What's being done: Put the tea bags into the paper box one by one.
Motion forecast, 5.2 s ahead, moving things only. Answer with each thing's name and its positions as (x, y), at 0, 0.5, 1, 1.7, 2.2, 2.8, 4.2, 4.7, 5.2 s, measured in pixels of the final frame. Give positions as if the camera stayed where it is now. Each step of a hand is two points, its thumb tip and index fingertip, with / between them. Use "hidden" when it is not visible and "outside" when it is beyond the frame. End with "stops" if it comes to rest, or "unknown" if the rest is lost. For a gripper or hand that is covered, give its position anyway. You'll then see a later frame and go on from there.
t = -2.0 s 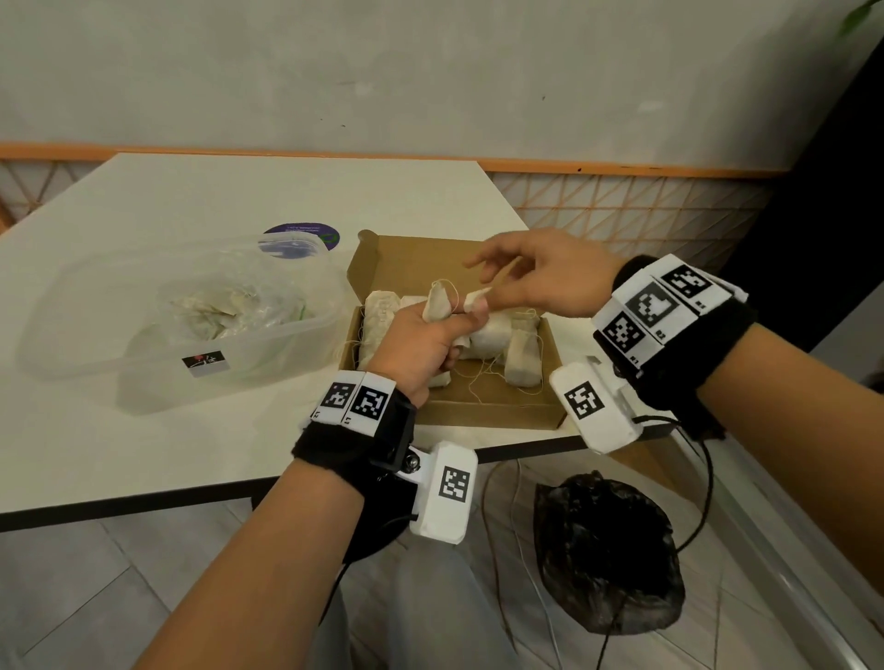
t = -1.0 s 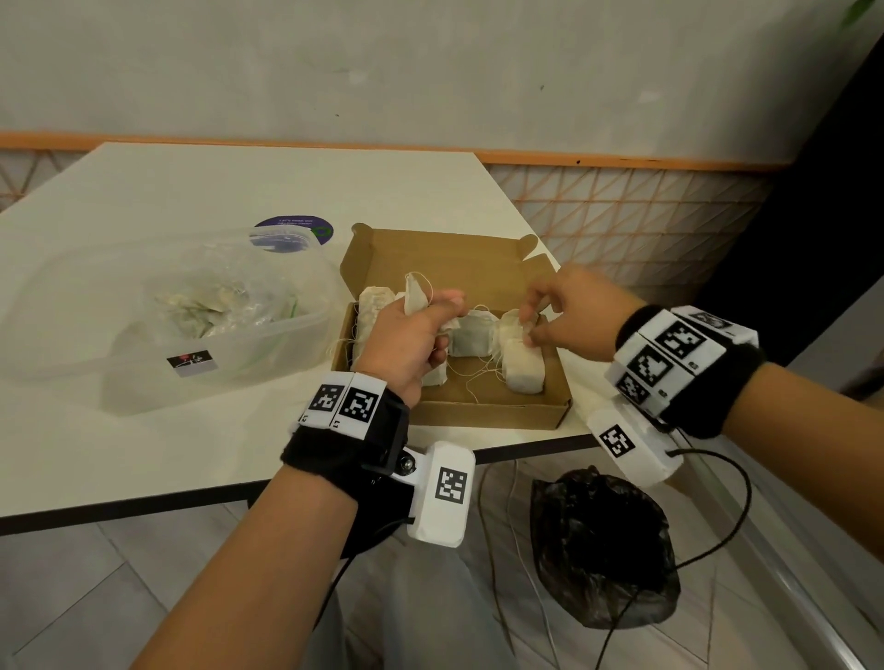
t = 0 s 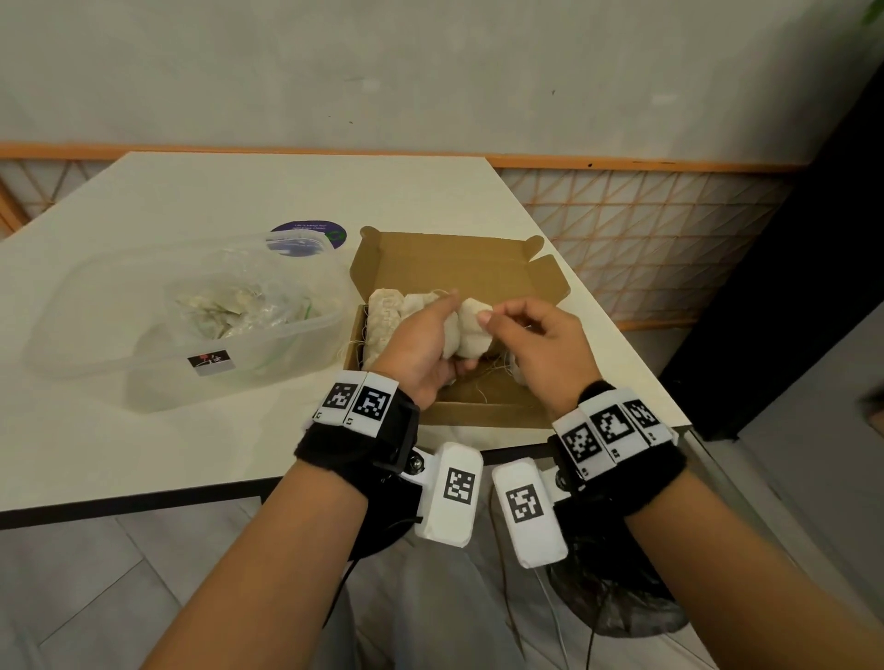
white tea bag: (472, 327) (484, 325) (486, 324) (537, 378) (532, 373) (532, 373) hidden hidden hidden
white tea bag: hidden hidden (450, 312) (427, 307) (439, 326) (486, 305) (533, 382) hidden hidden
clear plastic bag: (238, 300) (238, 300) (238, 300) (238, 300) (238, 300) (238, 300) (238, 300) (238, 300) (184, 317)
left hand: (458, 291)/(477, 306) (478, 294)/(481, 302) (494, 312)/(474, 327) (464, 303)/(471, 301) (422, 253)/(484, 304) (481, 317)/(476, 308) (353, 305)/(367, 288) (239, 240)/(255, 243) (213, 283)/(203, 302)
right hand: (481, 313)/(485, 317) (501, 297)/(504, 315) (494, 302)/(497, 279) (524, 355)/(524, 350) (484, 295)/(489, 267) (495, 266)/(494, 275) (528, 366)/(528, 353) (367, 303)/(357, 300) (208, 320)/(229, 293)

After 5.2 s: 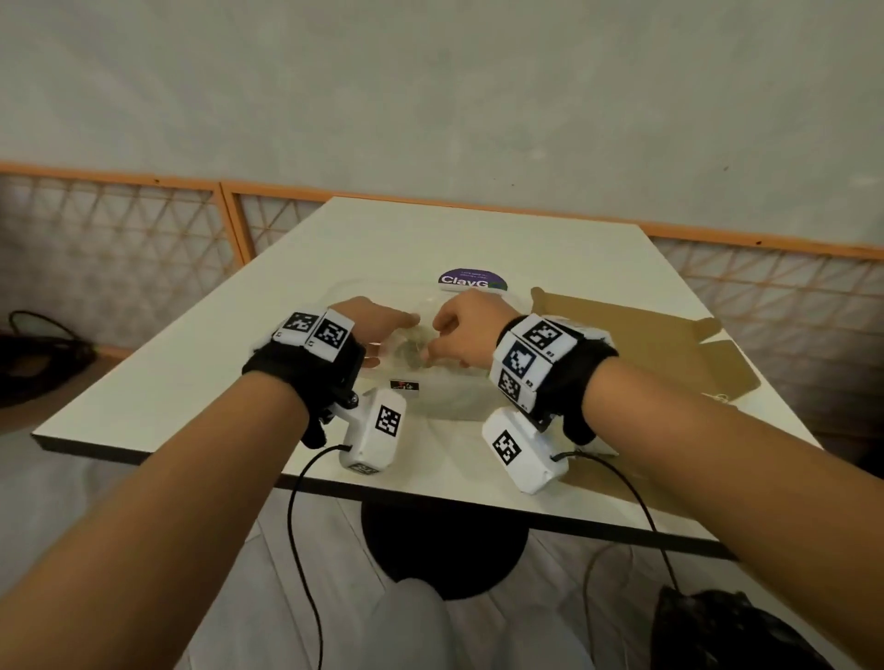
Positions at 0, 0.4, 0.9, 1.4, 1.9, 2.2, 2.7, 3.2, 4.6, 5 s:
clear plastic bag: (409, 345) (407, 328) (424, 322) (425, 321) (429, 319) (437, 320) (484, 343) stops
bunch of tea bags: hidden hidden hidden hidden (467, 297) (518, 269) (663, 319) (714, 262) (598, 395) (601, 399)
white tea bag: hidden hidden hidden hidden hidden hidden hidden hidden (648, 378) (684, 373)
left hand: (422, 319)/(407, 332) (403, 301)/(409, 319) (419, 317)/(434, 302) (386, 342)/(425, 308) (395, 339)/(421, 316) (400, 337)/(409, 319) (443, 241)/(430, 197) (631, 268)/(672, 307) (608, 348)/(624, 358) (620, 349)/(626, 363)
right hand: (420, 350)/(433, 328) (410, 344)/(418, 303) (429, 300)/(436, 288) (449, 328)/(433, 313) (460, 309)/(448, 296) (510, 264)/(512, 248) (664, 313)/(671, 296) (720, 252)/(720, 231) (630, 394)/(648, 367) (680, 378)/(689, 371)

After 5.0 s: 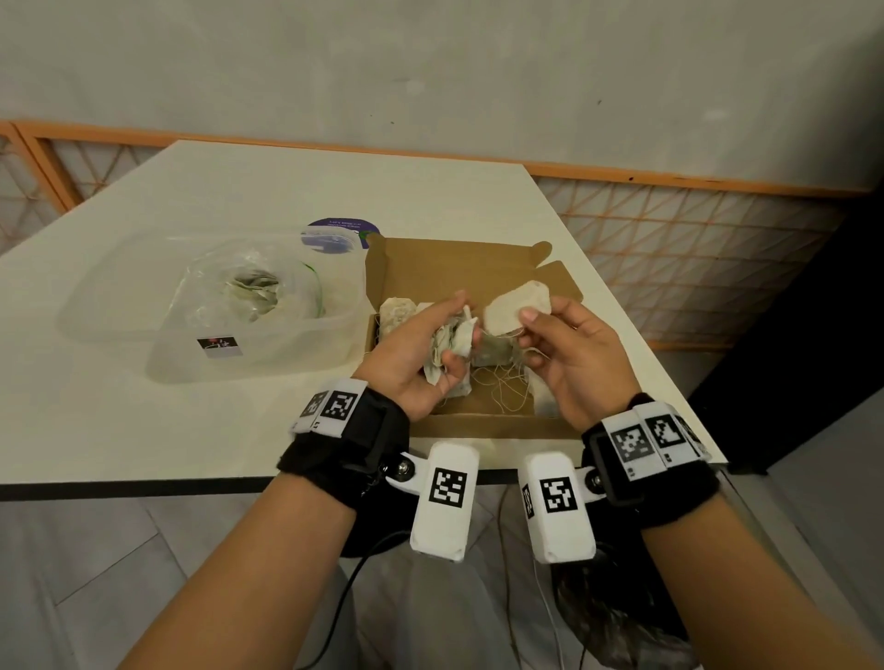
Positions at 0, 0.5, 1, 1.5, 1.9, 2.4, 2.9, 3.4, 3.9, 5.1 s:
bunch of tea bags: (450, 345) (461, 360) (458, 352) (446, 337) (455, 342) (462, 354) (458, 373) (453, 360) (448, 356) (436, 350)
white tea bag: (517, 308) (501, 298) (536, 335) (554, 391) (552, 393) stops
white tea bag: hidden hidden hidden hidden hidden (483, 339) (525, 334) (501, 400) (498, 356) (499, 373)
left hand: (464, 290)/(473, 305) (502, 313)/(502, 325) (476, 299)/(489, 315) (440, 280)/(462, 303) (447, 291)/(476, 309) (474, 311)/(482, 309) (510, 322)/(509, 332) (482, 313)/(477, 317) (476, 301)/(477, 305) (456, 304)/(453, 306)
right hand: (522, 314)/(528, 306) (527, 306)/(505, 294) (534, 310)/(531, 308) (546, 364)/(541, 358) (462, 349)/(479, 327) (489, 333)/(494, 329) (512, 318)/(508, 295) (519, 363)/(511, 355) (508, 352)/(508, 348) (491, 353)/(490, 348)

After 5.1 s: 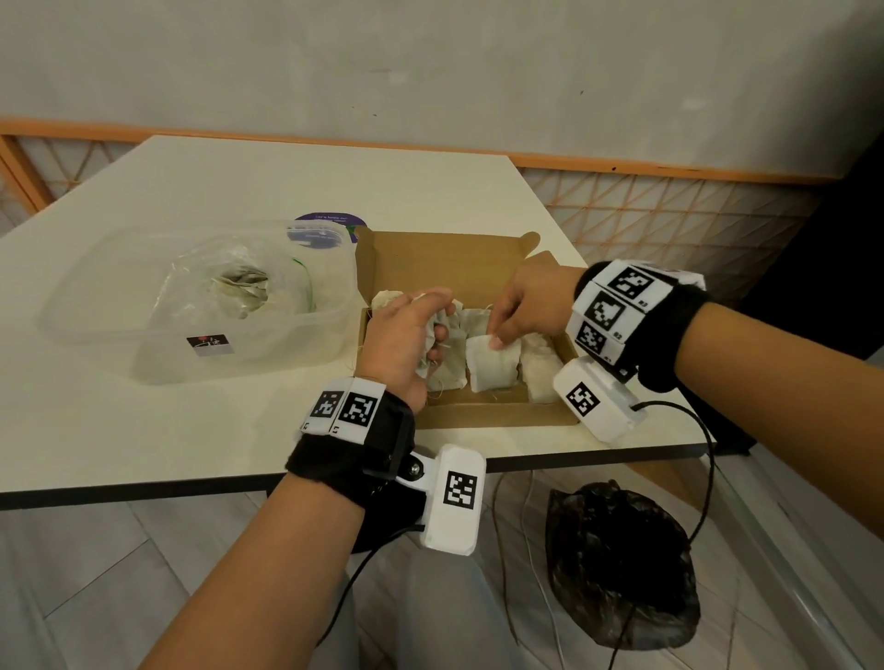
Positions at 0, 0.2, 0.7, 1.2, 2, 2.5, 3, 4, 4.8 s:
bunch of tea bags: (430, 341) (432, 335) (426, 332) (441, 345) (438, 344) (442, 348) (444, 349) (420, 330) (447, 331)
white tea bag: (493, 362) (487, 340) (492, 351) stops
white tea bag: hidden hidden (436, 294) (470, 312) (491, 312) (487, 314) (497, 325) (550, 376) (549, 383)
left hand: (449, 295)/(446, 297) (449, 295)/(446, 297) (430, 288)/(439, 290) (459, 292)/(470, 299) (459, 277)/(475, 292) (486, 318)/(477, 307) (486, 326)/(484, 314) (420, 271)/(428, 286) (457, 290)/(477, 286)
right hand: (484, 343)/(483, 338) (488, 322)/(485, 314) (502, 350)/(485, 338) (493, 315)/(496, 311) (494, 322)/(495, 299) (490, 323)/(499, 281) (512, 297)/(506, 293) (544, 368)/(535, 336) (473, 295)/(465, 293)

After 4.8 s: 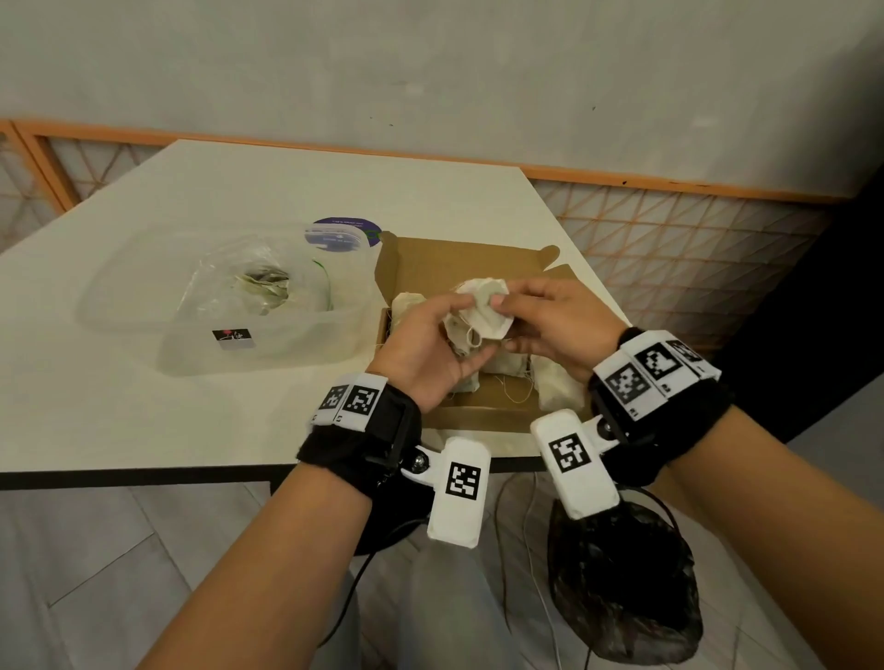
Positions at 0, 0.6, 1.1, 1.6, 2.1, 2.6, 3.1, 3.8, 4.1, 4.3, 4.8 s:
bunch of tea bags: (460, 333) (460, 334) (455, 320) (450, 333) (439, 321) (436, 325) (449, 336) hidden hidden hidden hidden
white tea bag: (485, 307) (502, 311) (532, 300) (521, 316) (504, 355) (496, 343) (496, 343) (496, 343) (496, 343) hidden hidden
white tea bag: hidden hidden hidden hidden hidden (435, 307) (471, 298) (512, 364) (506, 379) (504, 368) (499, 363)
left hand: (471, 294)/(490, 291) (481, 297)/(482, 302) (463, 299)/(458, 291) (470, 281)/(471, 296) (446, 278)/(452, 291) (438, 307)/(447, 292) (473, 294)/(477, 295) (455, 289)/(452, 292) (452, 291)/(452, 293) (450, 290)/(452, 293) (387, 263)/(454, 282)
right hand: (487, 299)/(478, 297) (491, 323)/(484, 299) (528, 301)/(533, 287) (516, 295)/(514, 291) (504, 335)/(499, 332) (517, 365)/(497, 363) (477, 289)/(490, 304) (519, 367)/(514, 361) (513, 375)/(510, 365) (510, 357)/(504, 347) (498, 345)/(492, 341)

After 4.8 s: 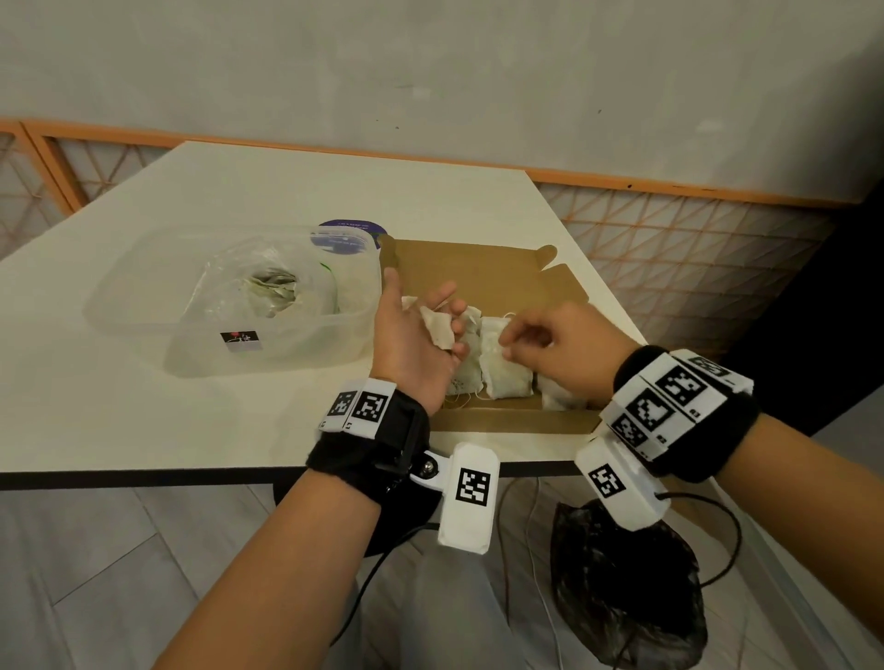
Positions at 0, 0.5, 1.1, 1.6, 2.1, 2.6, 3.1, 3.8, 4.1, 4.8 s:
clear plastic bag: (265, 289) (265, 289) (265, 289) (265, 289) (265, 289) (265, 289) (265, 289) (244, 301) (240, 287) (264, 290)
white tea bag: (438, 327) (484, 306) (563, 379) (559, 386) (549, 368) (549, 368) (549, 368) (549, 368) hidden hidden
bunch of tea bags: (272, 290) (272, 290) (272, 290) (272, 290) (272, 290) (272, 290) (272, 290) (280, 299) (289, 275) (311, 268)
left hand: (394, 266)/(461, 286) (477, 304)/(481, 292) (467, 291)/(465, 289) (424, 285)/(424, 271) (375, 296)/(381, 288) (339, 330)/(358, 326) (254, 257)/(237, 237) (237, 251)/(250, 280) (255, 244)/(286, 266) (237, 316)/(268, 268)
right hand: (504, 348)/(498, 345) (492, 296)/(500, 290) (565, 366)/(550, 362) (560, 403)/(549, 387) (574, 374)/(560, 350) (556, 360)/(547, 338) (284, 287)/(267, 279) (284, 327)/(244, 273) (252, 295)/(255, 246) (309, 244)/(298, 222)

